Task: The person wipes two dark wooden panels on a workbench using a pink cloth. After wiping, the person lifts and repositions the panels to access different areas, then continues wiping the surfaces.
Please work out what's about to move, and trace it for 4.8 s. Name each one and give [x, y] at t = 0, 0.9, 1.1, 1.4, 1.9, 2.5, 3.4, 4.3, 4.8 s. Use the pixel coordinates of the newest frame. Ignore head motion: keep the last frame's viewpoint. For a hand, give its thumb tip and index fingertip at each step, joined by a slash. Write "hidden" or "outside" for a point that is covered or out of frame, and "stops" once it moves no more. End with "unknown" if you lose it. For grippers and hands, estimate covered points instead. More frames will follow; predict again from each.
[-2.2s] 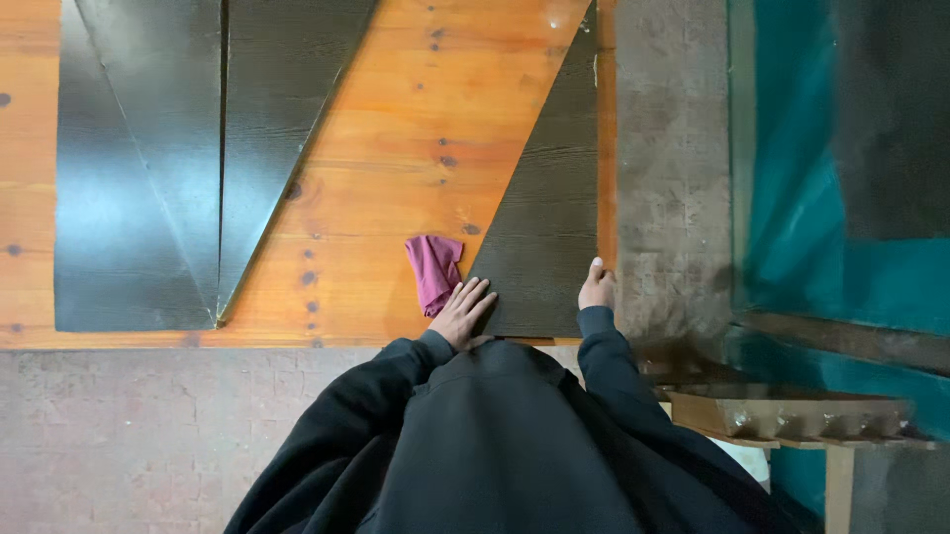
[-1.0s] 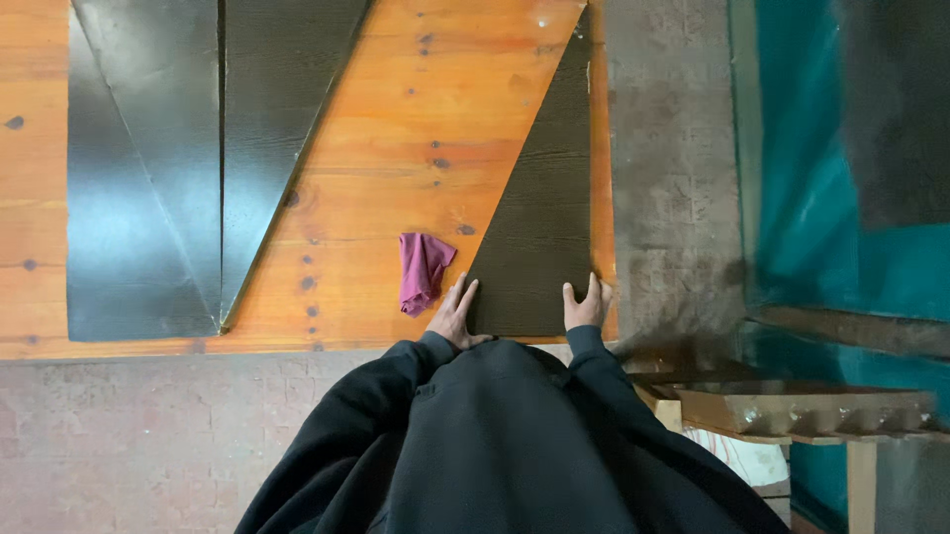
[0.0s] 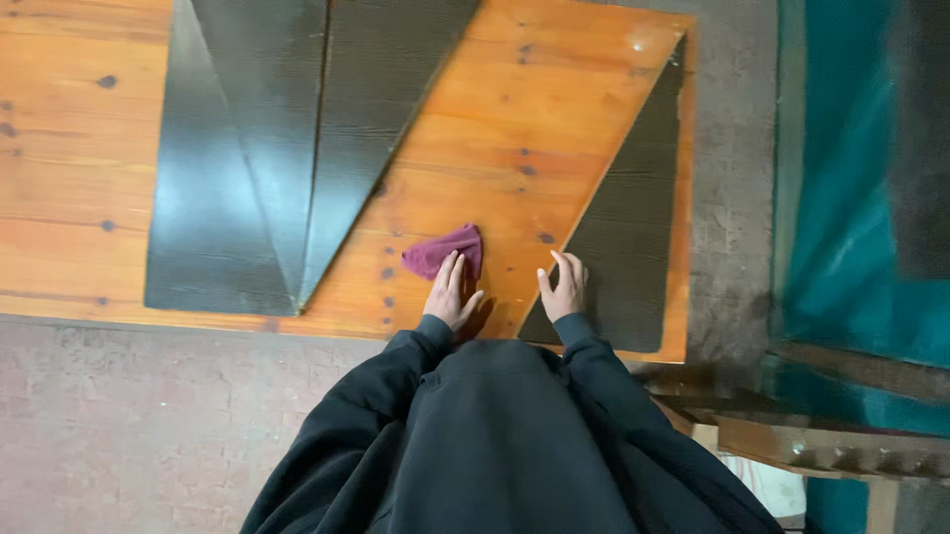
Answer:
dark triangular wooden panel: [371, 96] [380, 80] [380, 77] [372, 71] [389, 75] [394, 71] [548, 98] [576, 130] [574, 128]
pink cloth: [445, 254] [421, 248] stops
left hand: [484, 292]/[463, 253] [363, 273]/[362, 238] [367, 267]/[354, 225] [359, 262]/[357, 230] [362, 261]/[352, 220] [360, 247]/[348, 208] [508, 264]/[500, 230] [536, 279]/[522, 238] [532, 289]/[526, 250]
right hand: [539, 271]/[551, 250] [405, 254]/[412, 236] [401, 256]/[407, 236] [386, 238]/[395, 229] [403, 189]/[412, 212] [401, 192]/[404, 212] [541, 212]/[534, 226] [533, 234]/[546, 251] [533, 243]/[548, 258]

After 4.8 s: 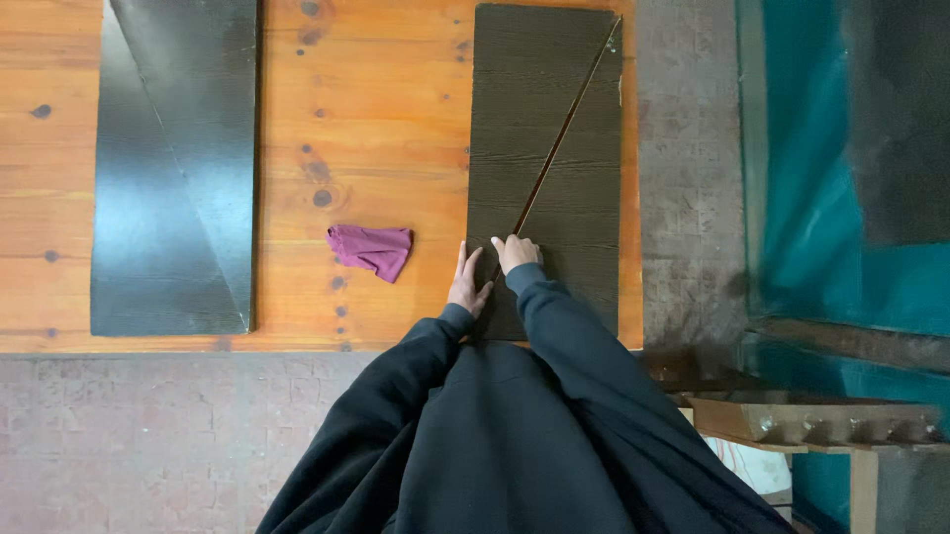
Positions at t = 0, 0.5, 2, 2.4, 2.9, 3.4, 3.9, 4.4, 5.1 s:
dark triangular wooden panel: [521, 116] [524, 119] [523, 184] stops
dark triangular wooden panel: [203, 98] [203, 98] [244, 110] [257, 106] [236, 101] [218, 98] [260, 92] [403, 100] [550, 125]
left hand: [494, 283]/[484, 244] [491, 291]/[485, 254] [287, 297]/[274, 258] [292, 294]/[287, 247] [268, 272]/[263, 231] [277, 256]/[258, 213] [326, 259]/[308, 218] [467, 276]/[449, 234] [560, 302]/[564, 259]
right hand: [492, 236]/[510, 250] [496, 242]/[512, 256] [324, 240]/[331, 253] [331, 244]/[348, 256] [320, 224]/[347, 240] [295, 225]/[319, 246] [351, 223]/[368, 243] [487, 235]/[487, 251] [594, 267]/[589, 285]

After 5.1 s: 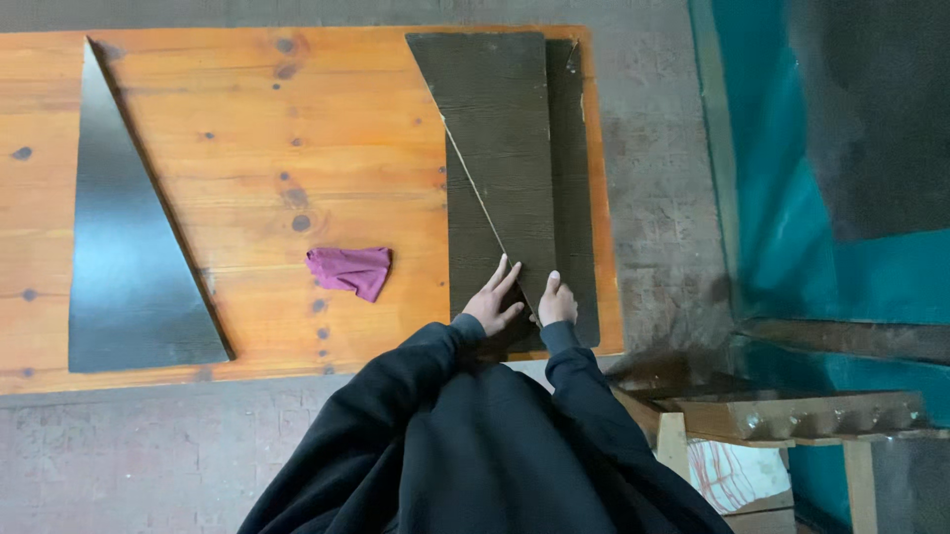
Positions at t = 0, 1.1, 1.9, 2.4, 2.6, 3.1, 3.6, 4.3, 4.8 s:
dark triangular wooden panel: [499, 133] [535, 135] stops
dark triangular wooden panel: [131, 258] [131, 258] [131, 258] [131, 258] [131, 258] [140, 270] [127, 268] [122, 267] [265, 252]
left hand: [522, 307]/[522, 263] [536, 302]/[535, 265] [481, 287]/[476, 252] [356, 287]/[350, 253] [291, 309]/[285, 275] [163, 344]/[146, 312] [153, 343]/[136, 312] [168, 339]/[149, 309] [287, 330]/[264, 299]
right hand: [555, 270]/[554, 289] [552, 292]/[588, 268] [505, 277]/[531, 248] [372, 290]/[388, 272] [308, 314]/[322, 293] [272, 325]/[295, 318] [263, 321]/[283, 318] [243, 294]/[270, 319] [372, 280]/[394, 306]

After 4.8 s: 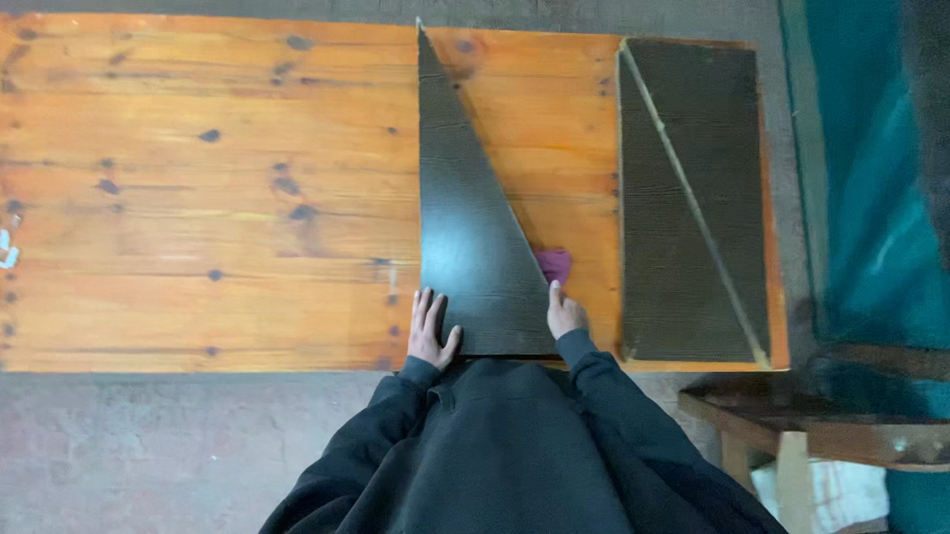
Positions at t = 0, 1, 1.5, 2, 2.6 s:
dark triangular wooden panel: [472, 246] [665, 263] [677, 261] [686, 261] [694, 263]
left hand: [461, 326]/[444, 293] [628, 368]/[609, 306] [615, 368]/[628, 313] [626, 372]/[636, 316] [626, 360]/[624, 312]
right hand: [548, 279]/[551, 306] [703, 302]/[697, 320] [703, 312]/[712, 312] [686, 327]/[725, 311] [653, 328]/[673, 304]

